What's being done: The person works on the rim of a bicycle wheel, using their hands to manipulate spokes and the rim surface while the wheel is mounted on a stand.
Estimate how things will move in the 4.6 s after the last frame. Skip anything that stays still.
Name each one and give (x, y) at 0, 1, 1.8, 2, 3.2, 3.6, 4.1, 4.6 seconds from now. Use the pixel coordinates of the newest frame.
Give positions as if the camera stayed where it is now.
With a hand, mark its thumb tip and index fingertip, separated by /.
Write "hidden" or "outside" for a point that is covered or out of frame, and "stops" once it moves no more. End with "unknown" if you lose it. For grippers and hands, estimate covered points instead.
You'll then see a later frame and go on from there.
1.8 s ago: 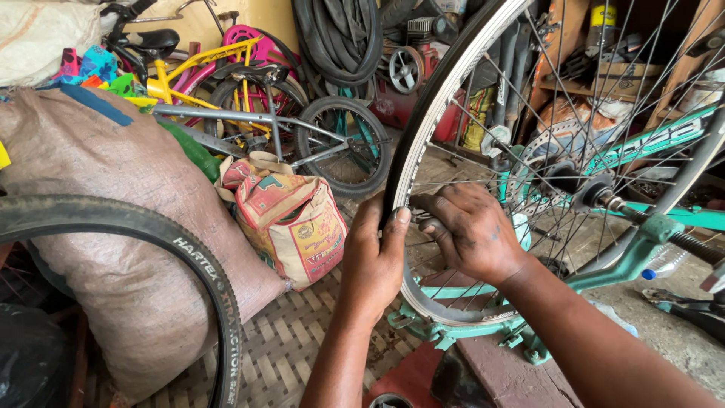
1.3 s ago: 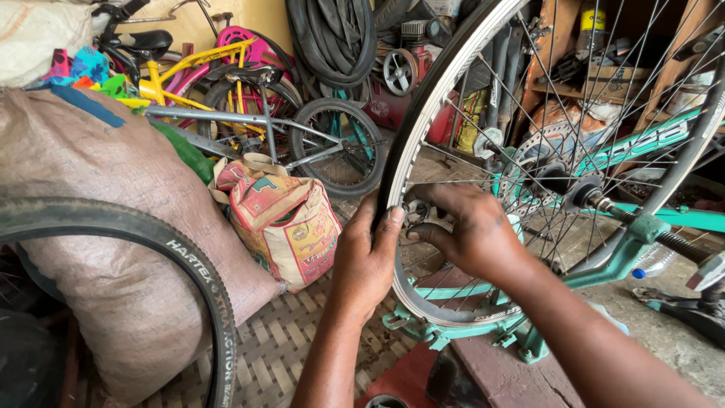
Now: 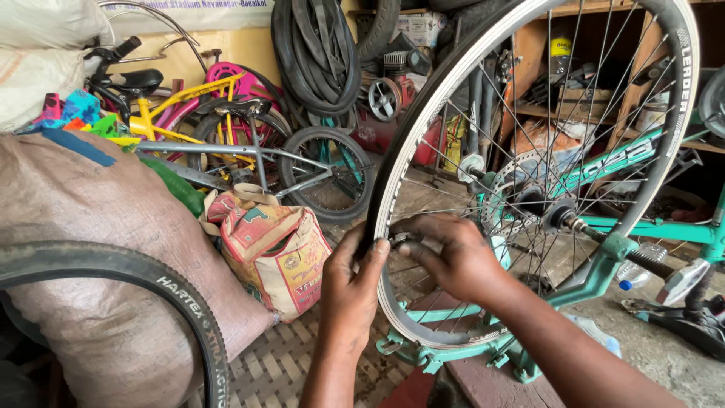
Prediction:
silver-rimmed bicycle wheel: (535, 181) (529, 181) (520, 181) (523, 183) (530, 186) (537, 169) stops
round metal spoke wrench: (403, 238) (425, 233) (463, 171) (440, 213) (398, 255) (471, 258) (618, 199) (685, 221)
left hand: (384, 242)/(382, 221) (374, 242)/(382, 238) (351, 246)/(372, 241) (358, 250)/(374, 243) (368, 258)/(375, 248) (371, 217)/(355, 203) (586, 170)/(607, 199) (653, 178)/(654, 182)
right hand: (407, 254)/(406, 238) (446, 220)/(434, 231) (469, 170)/(471, 175) (438, 217)/(433, 221) (397, 256)/(395, 252) (472, 239)/(460, 231) (649, 188)/(637, 174) outside

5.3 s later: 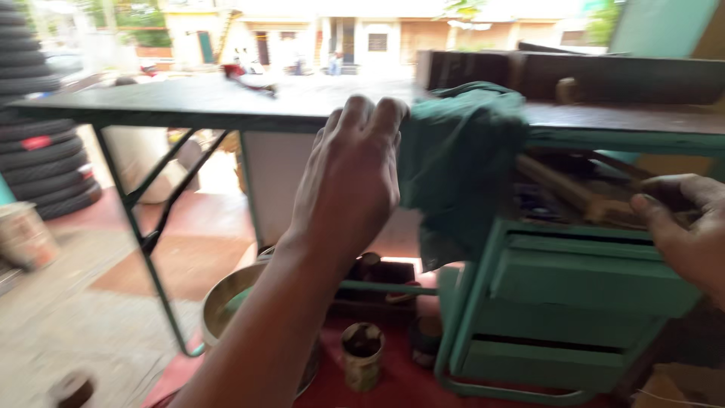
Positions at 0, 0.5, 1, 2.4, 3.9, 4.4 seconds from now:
silver-rimmed bicycle wheel: (258, 171) (258, 171) (258, 171) (258, 171) (348, 188) (311, 197)
round metal spoke wrench: hidden hidden hidden hidden (255, 226) (206, 231)
left hand: (378, 148)/(392, 123) (415, 130)/(426, 101) (513, 199)/(520, 189) (430, 313)/(440, 308) (232, 274)/(221, 257) (187, 248)/(177, 232)
right hand: (631, 192)/(637, 185) (565, 226)/(621, 191) outside (693, 296)/(723, 264) (258, 239)/(265, 228) (210, 246)/(213, 224)

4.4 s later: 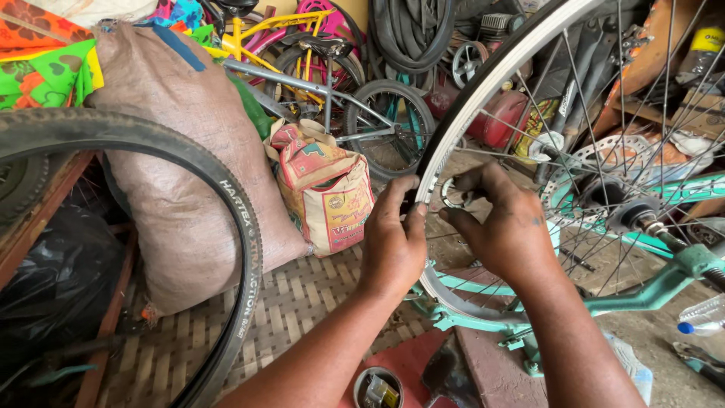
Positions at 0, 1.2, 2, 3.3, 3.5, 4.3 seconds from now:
silver-rimmed bicycle wheel: (606, 187) (517, 179) stops
round metal spoke wrench: (453, 193) (392, 185) stops
left hand: (420, 207)/(416, 182) (358, 218)/(357, 184) (358, 218)/(358, 185) (359, 223)/(359, 184) stops
right hand: (451, 215)/(466, 187) (396, 204)/(404, 187) (399, 193)/(399, 184) (400, 193)/(404, 182) (399, 196)/(404, 188) (399, 188)/(402, 179)

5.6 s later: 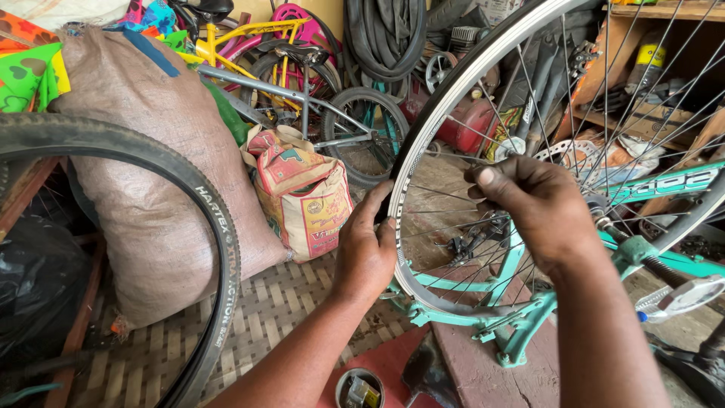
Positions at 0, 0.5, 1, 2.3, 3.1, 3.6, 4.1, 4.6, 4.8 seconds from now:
round metal spoke wrench: (480, 172) (434, 188) (429, 193) (429, 186) (431, 177) (438, 179) (426, 183) stops
left hand: (392, 220)/(389, 182) (393, 222)/(391, 185) (396, 222)/(391, 184) (389, 214)/(392, 179) (390, 206)/(396, 169) (396, 207)/(387, 181) (398, 211)/(395, 182) stops
right hand: (481, 173)/(476, 178) (431, 204)/(440, 188) (430, 212)/(433, 189) (432, 191)/(433, 182) (420, 196)/(438, 191) (437, 188)/(443, 187) (417, 206)/(429, 167) (421, 207)/(429, 162) (424, 199)/(428, 158)

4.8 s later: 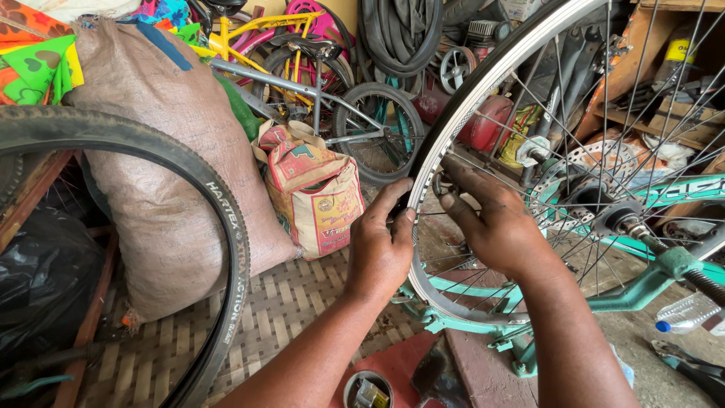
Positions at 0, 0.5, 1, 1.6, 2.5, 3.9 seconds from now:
round metal spoke wrench: (443, 186) (445, 188) (446, 195) (448, 181) (446, 187) (461, 165)
right hand: (442, 201)/(447, 158) (441, 204)/(445, 164) (448, 201)/(445, 177) (460, 185)/(459, 169) (449, 195)/(454, 186) (466, 181)/(477, 172)

